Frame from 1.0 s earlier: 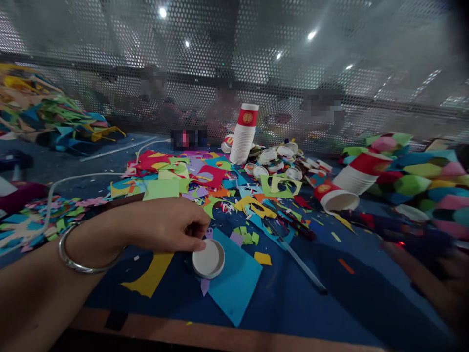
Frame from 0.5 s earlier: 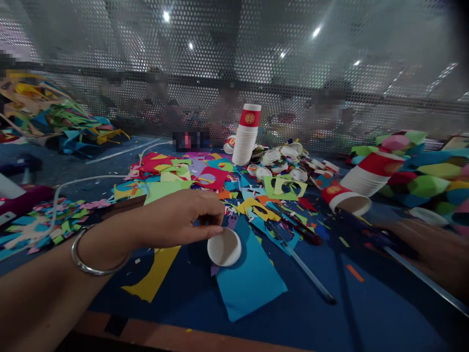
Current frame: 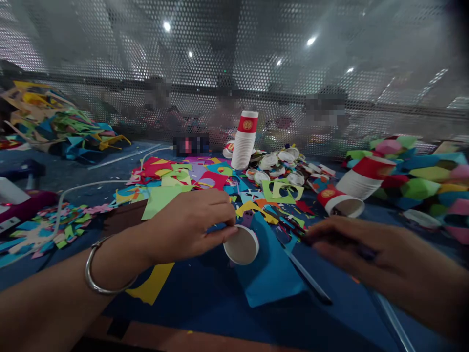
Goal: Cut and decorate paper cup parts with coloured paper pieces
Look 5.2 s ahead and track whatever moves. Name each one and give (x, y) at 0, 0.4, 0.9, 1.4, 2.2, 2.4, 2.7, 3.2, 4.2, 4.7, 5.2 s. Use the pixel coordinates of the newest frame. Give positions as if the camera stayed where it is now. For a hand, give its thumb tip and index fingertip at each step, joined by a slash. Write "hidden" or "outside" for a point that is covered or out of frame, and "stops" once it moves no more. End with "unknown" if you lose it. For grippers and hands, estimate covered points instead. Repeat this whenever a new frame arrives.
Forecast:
white paper cup base attached to blue paper: (254, 256) (262, 238) (266, 232) (244, 201) (247, 203) (243, 190) (254, 198) (249, 217) (249, 204) (250, 197) (243, 193)
small dark thread snips: (297, 232) (293, 227) (290, 222) (288, 219) (294, 187) (289, 190) (297, 192) (286, 200) (285, 201) (291, 199) (293, 195)
left hand: (238, 230)/(230, 230) (243, 222)/(239, 201) (256, 238)/(250, 224) (236, 201)/(230, 203) (241, 203)/(238, 199) (240, 197)/(237, 192) (254, 210)/(251, 205) (246, 241)/(234, 233) unknown
right hand: (302, 254)/(297, 242) (271, 224)/(277, 237) (266, 204)/(267, 214) (290, 223)/(292, 222) (294, 187)/(296, 199) (286, 195)/(282, 192) (283, 201)/(284, 203) (273, 211)/(276, 213) (275, 203)/(276, 214) (277, 207)/(278, 216) (287, 197)/(284, 211)

